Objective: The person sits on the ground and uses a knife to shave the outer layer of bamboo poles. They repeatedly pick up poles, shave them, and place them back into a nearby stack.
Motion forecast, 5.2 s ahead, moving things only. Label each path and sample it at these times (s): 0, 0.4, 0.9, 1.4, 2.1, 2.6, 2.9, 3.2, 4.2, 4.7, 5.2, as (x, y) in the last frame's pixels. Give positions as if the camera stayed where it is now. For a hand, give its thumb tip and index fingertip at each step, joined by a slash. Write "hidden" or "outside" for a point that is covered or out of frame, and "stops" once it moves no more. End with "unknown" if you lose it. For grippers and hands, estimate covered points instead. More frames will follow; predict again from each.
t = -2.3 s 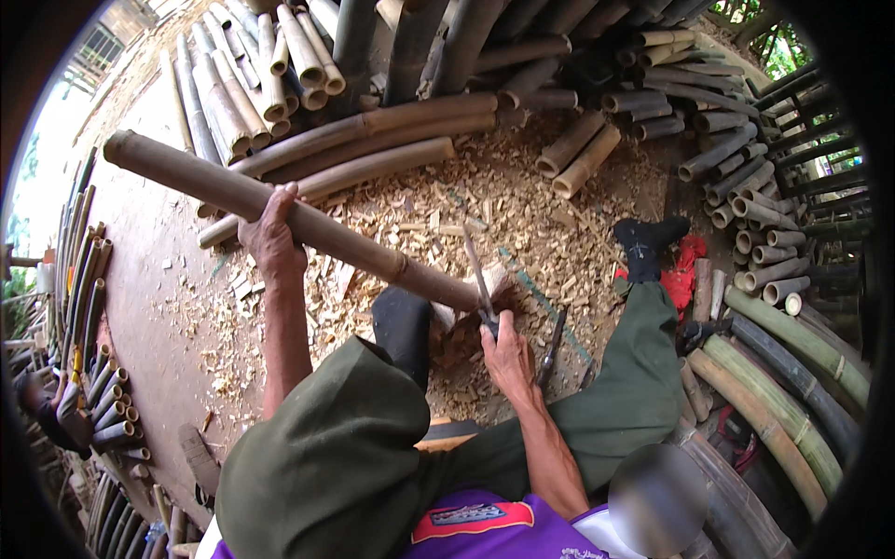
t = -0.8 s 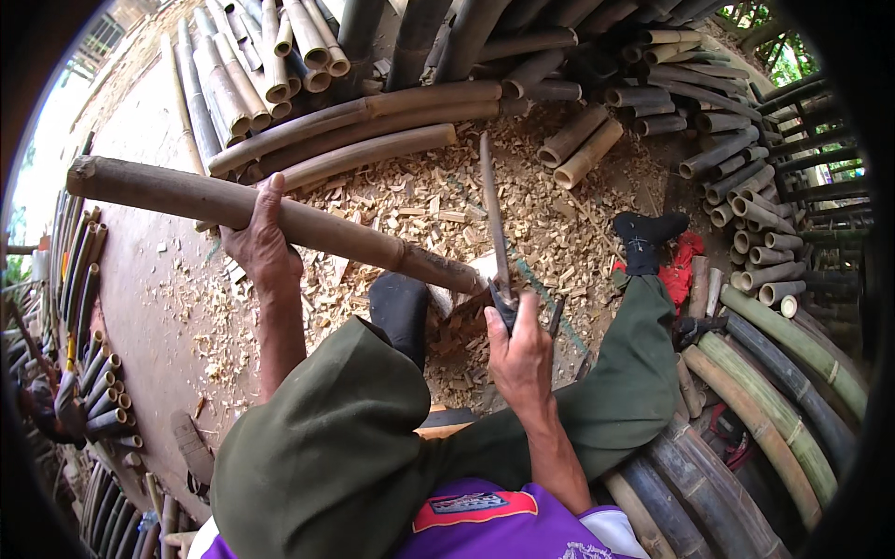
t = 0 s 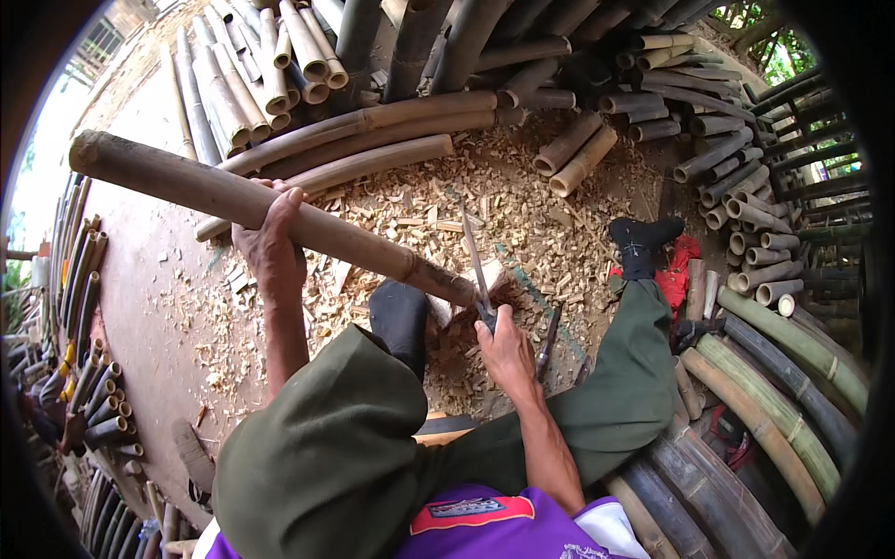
thick brown bamboo pole: (287, 217) (293, 204) (285, 212) (284, 218) (288, 230) (292, 228) (297, 222) (291, 239) (291, 233) (284, 232) (275, 211)
long knife with black handle: (477, 268) (479, 273) (476, 266) (471, 267) (498, 231) (519, 231) (481, 278) (514, 232) (493, 250) (491, 256) (486, 293)
left hand: (293, 194)/(267, 180) (292, 195)/(273, 183) (296, 187)/(268, 187) (296, 193)/(269, 182) (285, 199)/(264, 198) (289, 207)/(269, 192) (287, 199)/(270, 190) (280, 207)/(261, 207) (282, 203)/(262, 201) (289, 214)/(270, 191) (313, 220)/(289, 183)
right hand: (481, 321)/(499, 319) (481, 325)/(498, 324) (481, 319)/(496, 317) (483, 319)/(499, 315) (491, 314)/(513, 292) (501, 312)/(518, 308) (486, 320)/(502, 317) (500, 316)/(519, 298) (494, 320)/(510, 315) (495, 323)/(511, 319) (480, 328)/(485, 332)

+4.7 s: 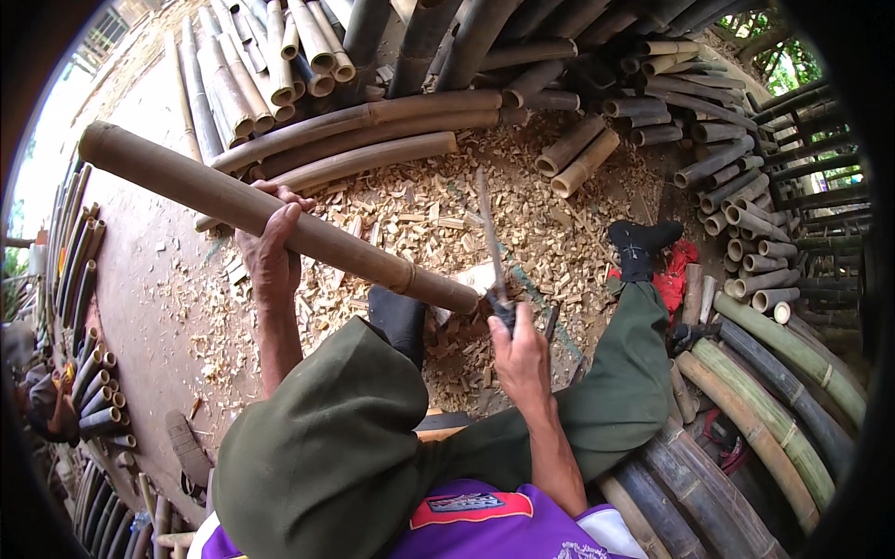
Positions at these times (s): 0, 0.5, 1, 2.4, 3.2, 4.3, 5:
thick brown bamboo pole: (287, 224) (285, 200) (356, 128) (741, 86) (351, 175) (331, 193) (331, 193)
long knife with black handle: (494, 254) (485, 291) (486, 279) (494, 265) (494, 265) (494, 265) (495, 292)
left hand: (294, 205)/(275, 182) (319, 212)/(296, 175) (412, 198)/(393, 175) (466, 273)/(456, 254) (476, 311)/(468, 285) (405, 281)/(393, 259) (368, 282)/(358, 263)
right hand: (495, 321)/(511, 318) (478, 327)/(483, 331) (472, 324)/(504, 297) (670, 285)/(688, 271) (509, 245)/(519, 202) (517, 346)/(540, 329) (480, 337)/(503, 318)

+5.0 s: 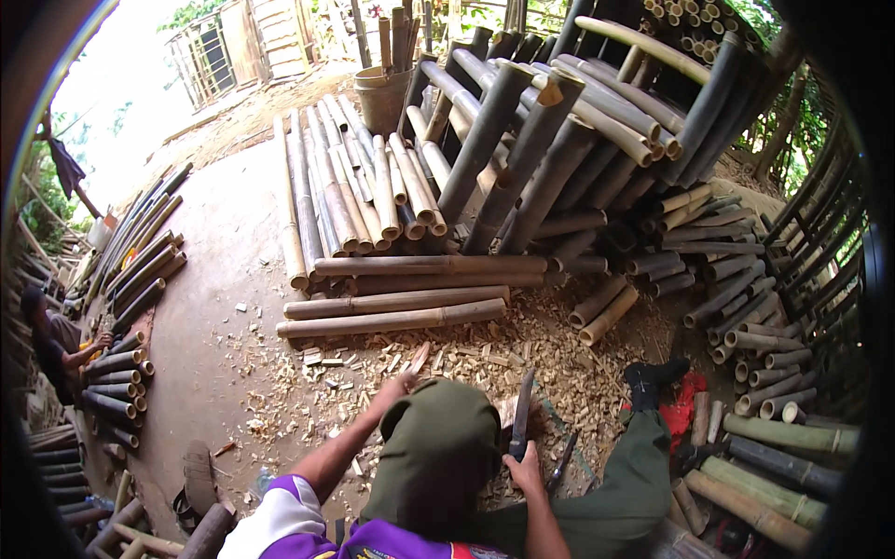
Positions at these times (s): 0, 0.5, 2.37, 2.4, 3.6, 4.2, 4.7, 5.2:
long knife with black handle: (522, 414) (522, 413) (528, 398) (529, 399) (528, 402) (532, 399) stops
slender tan bamboo pole: (385, 187) (395, 177) (548, 297) (560, 296) (509, 307) (468, 307) (464, 299) (477, 315)
left hand: (420, 395)/(414, 380) (382, 224)/(380, 226) (422, 302)/(408, 297) (427, 304)/(413, 299) (401, 288)/(389, 281) (389, 312)/(381, 305) (391, 311)/(384, 302) (395, 307)/(382, 302)

